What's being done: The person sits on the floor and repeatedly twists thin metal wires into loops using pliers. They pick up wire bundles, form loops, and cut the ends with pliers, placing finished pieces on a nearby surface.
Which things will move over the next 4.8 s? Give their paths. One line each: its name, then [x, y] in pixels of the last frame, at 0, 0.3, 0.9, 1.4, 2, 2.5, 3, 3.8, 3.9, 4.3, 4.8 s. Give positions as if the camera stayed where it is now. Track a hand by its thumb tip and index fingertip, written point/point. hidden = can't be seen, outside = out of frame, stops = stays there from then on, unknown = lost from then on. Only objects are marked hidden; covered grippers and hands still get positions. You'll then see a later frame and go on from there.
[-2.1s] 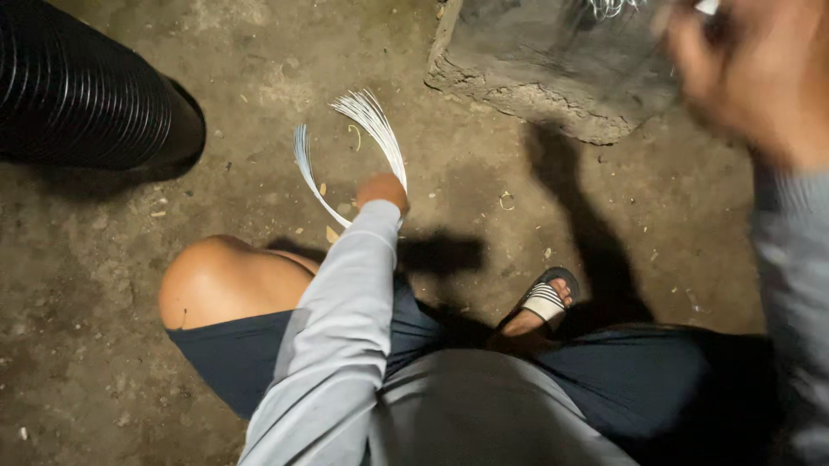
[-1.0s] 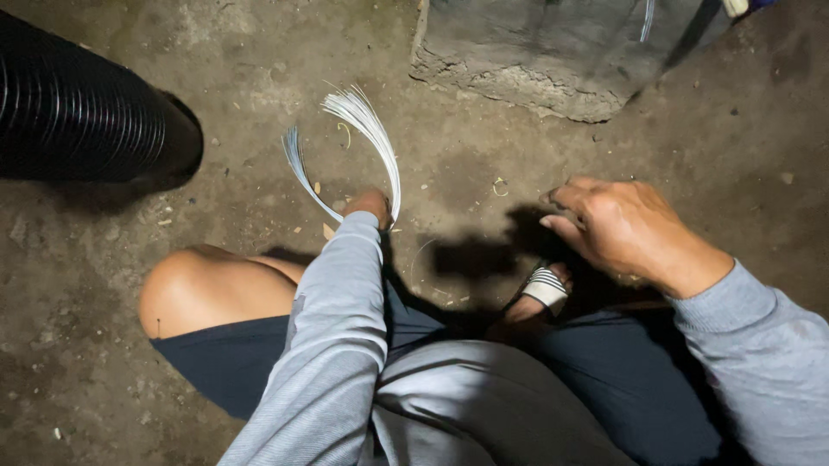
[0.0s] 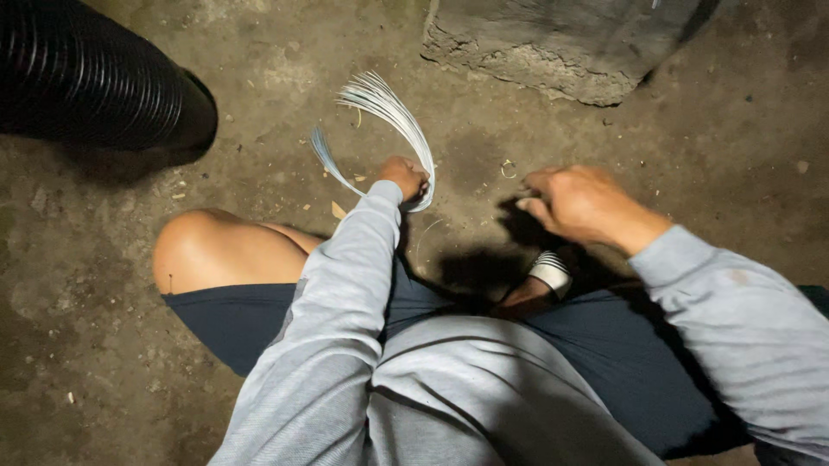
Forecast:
curved bundle of silver wires: [426, 168] [435, 166] [430, 171] [363, 96] [494, 135] [511, 144] [489, 192] [390, 160] [392, 167] [395, 150] [387, 160]
left hand: [424, 175]/[423, 183] [400, 173]/[394, 177] [369, 170]/[373, 172] [389, 120]/[395, 114] [469, 156]/[476, 145] [479, 170]/[486, 154] [460, 174]/[464, 166] [344, 154]/[336, 152] [360, 166]/[346, 160] [370, 161]/[343, 143] [427, 153]/[426, 140]
right hand: [523, 209]/[528, 194] [486, 229]/[480, 212] [471, 229]/[466, 204] [472, 175]/[475, 160] [488, 153]/[495, 143] [523, 124]/[537, 124] [646, 115]/[650, 117] [555, 168]/[557, 151] [550, 169]/[554, 150] [552, 173]/[557, 144] [581, 172]/[590, 141]

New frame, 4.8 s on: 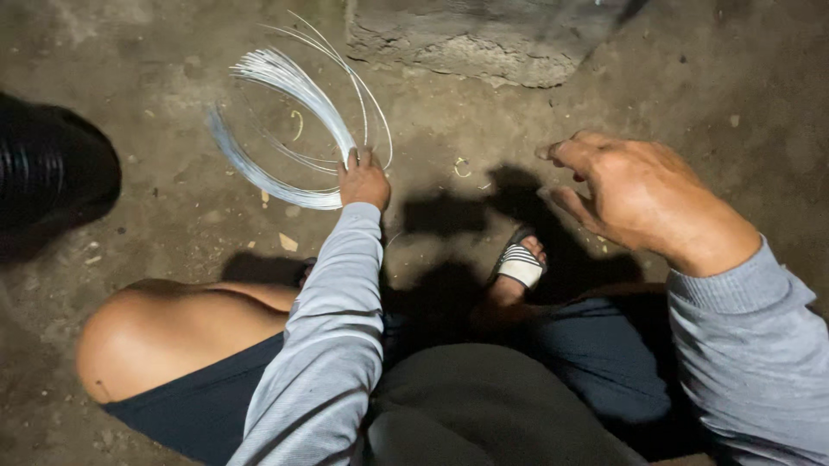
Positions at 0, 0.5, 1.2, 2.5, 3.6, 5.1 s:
curved bundle of silver wires: [334, 188] [319, 225] stops
long thin silver wire strand: hidden hidden [565, 228] [378, 260] [481, 196] [426, 256]
left hand: [376, 168]/[372, 154] [351, 114]/[344, 105] [524, 251]/[555, 233] [306, 132]/[325, 101] [462, 209]/[466, 190] [18, 247]/[74, 247]
right hand: [550, 195]/[553, 158] [538, 201]/[539, 160] [580, 116]/[548, 83] [446, 260]/[422, 250] [495, 198]/[504, 169] [563, 247]/[579, 239]

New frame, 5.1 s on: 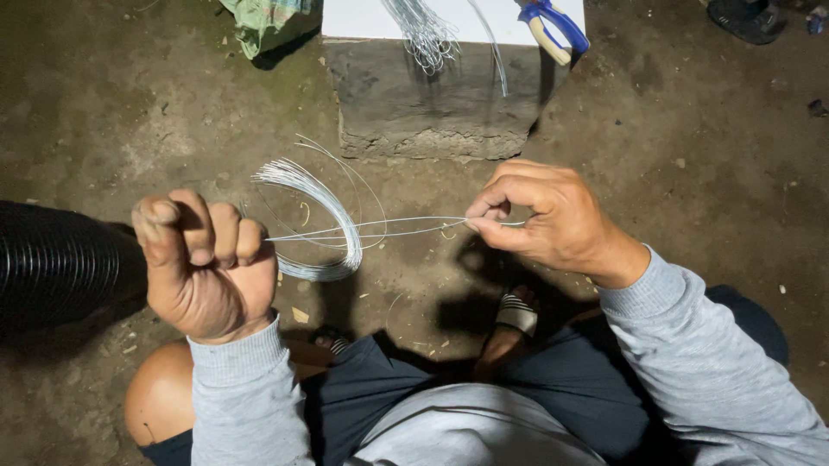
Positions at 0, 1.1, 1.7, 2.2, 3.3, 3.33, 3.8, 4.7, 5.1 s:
long thin silver wire strand: [376, 229] [433, 180] [434, 224] [432, 223] [417, 225] [430, 228] [431, 205] [378, 216] [437, 221]
left hand: [148, 230]/[174, 231] [401, 211]/[305, 178] [426, 220]/[432, 217] [421, 217]/[425, 213] [441, 229]/[437, 228] [442, 229]/[437, 229] [440, 234]/[443, 242] [443, 239]/[440, 237] [445, 245]/[450, 257]
right hand: [473, 222]/[480, 214] [470, 187]/[469, 189] [444, 225]/[442, 228] [447, 219]/[442, 226] [463, 220]/[457, 234] [463, 222]/[457, 236] [461, 241]/[461, 235] [458, 236]/[454, 243] [465, 255]/[466, 247]

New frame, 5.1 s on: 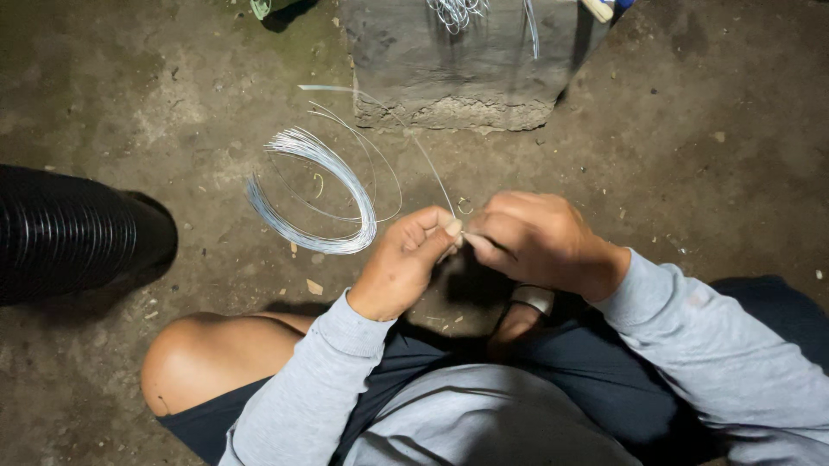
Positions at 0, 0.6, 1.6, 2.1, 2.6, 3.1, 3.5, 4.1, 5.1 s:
long thin silver wire strand: [448, 205] [454, 205] [532, 141] [398, 110] [381, 111] [321, 100] [432, 127] [492, 119] [520, 132]
short thin silver wire: hidden hidden hidden hidden hidden outside [534, 160] [525, 126] [571, 135]
left hand: [456, 230]/[462, 242] [451, 219]/[455, 190] [451, 225]/[458, 215] [403, 194]/[414, 187] [406, 193]/[415, 179] [339, 172]/[348, 155] [394, 200]/[410, 191] [434, 219]/[440, 207] [432, 228]/[440, 205]
right hand: [477, 242]/[479, 233] [476, 210]/[481, 209] outside/[678, 19] [526, 26]/[539, 38] outside/[582, 3] outside [588, 143]/[588, 145] [537, 120]/[521, 123] [611, 66]/[587, 80]

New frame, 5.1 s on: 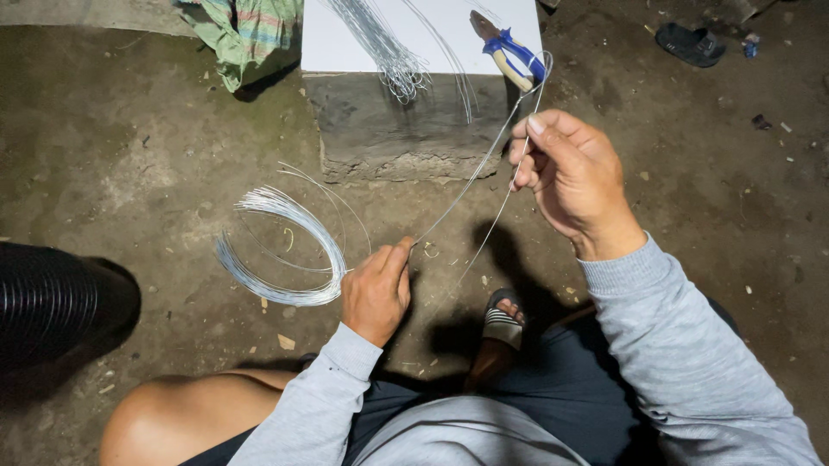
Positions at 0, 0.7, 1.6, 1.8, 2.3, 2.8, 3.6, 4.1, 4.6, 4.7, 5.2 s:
long thin silver wire strand: [473, 177] [482, 187] [477, 197] [477, 196] [477, 198] [477, 197] [464, 192] [444, 197] [418, 223] stops
short thin silver wire: [514, 179] [514, 175] [484, 198] [483, 200] [484, 205] [485, 202] [474, 192] [450, 199] [427, 213] stops
left hand: [403, 264]/[409, 242] [408, 264]/[416, 242] [436, 277]/[455, 282] [438, 278]/[457, 281] [440, 282]/[462, 279] [438, 278]/[460, 276] [415, 264]/[427, 268] [407, 262]/[411, 245] [420, 230]/[416, 217] stops
right hand: [539, 125]/[522, 136] [543, 117]/[530, 114] [522, 109]/[548, 80] [519, 115]/[549, 85] [517, 123]/[543, 95] [517, 129]/[547, 92] [515, 116]/[515, 103] [485, 150]/[480, 149] [432, 210]/[430, 213] [432, 210]/[430, 215] [440, 211]/[432, 221]

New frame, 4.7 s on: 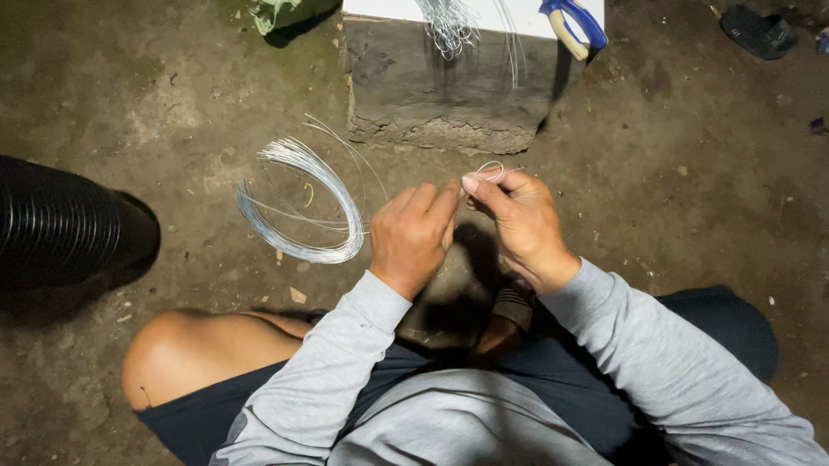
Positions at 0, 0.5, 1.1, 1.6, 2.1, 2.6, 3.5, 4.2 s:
long thin silver wire strand: [456, 194] [461, 195] [454, 194] [450, 193] [437, 186] [469, 213] [464, 222] [443, 198]
short thin silver wire: [466, 185] [469, 190] [465, 189] [460, 188] [444, 178] [472, 212] [470, 220] [449, 199]
left hand: [455, 205]/[456, 188] [456, 204]/[456, 191] [451, 200]/[452, 188] [449, 200]/[449, 193] [437, 193]/[436, 187] [463, 226]/[463, 215] [456, 229]/[459, 221] [438, 202]/[438, 194]
right hand: [471, 182]/[468, 187] [479, 183]/[469, 194] [510, 173]/[493, 183] [486, 187]/[482, 189] [466, 206]/[462, 191] [481, 210]/[485, 203] [483, 211]/[481, 207] [459, 215]/[450, 212]

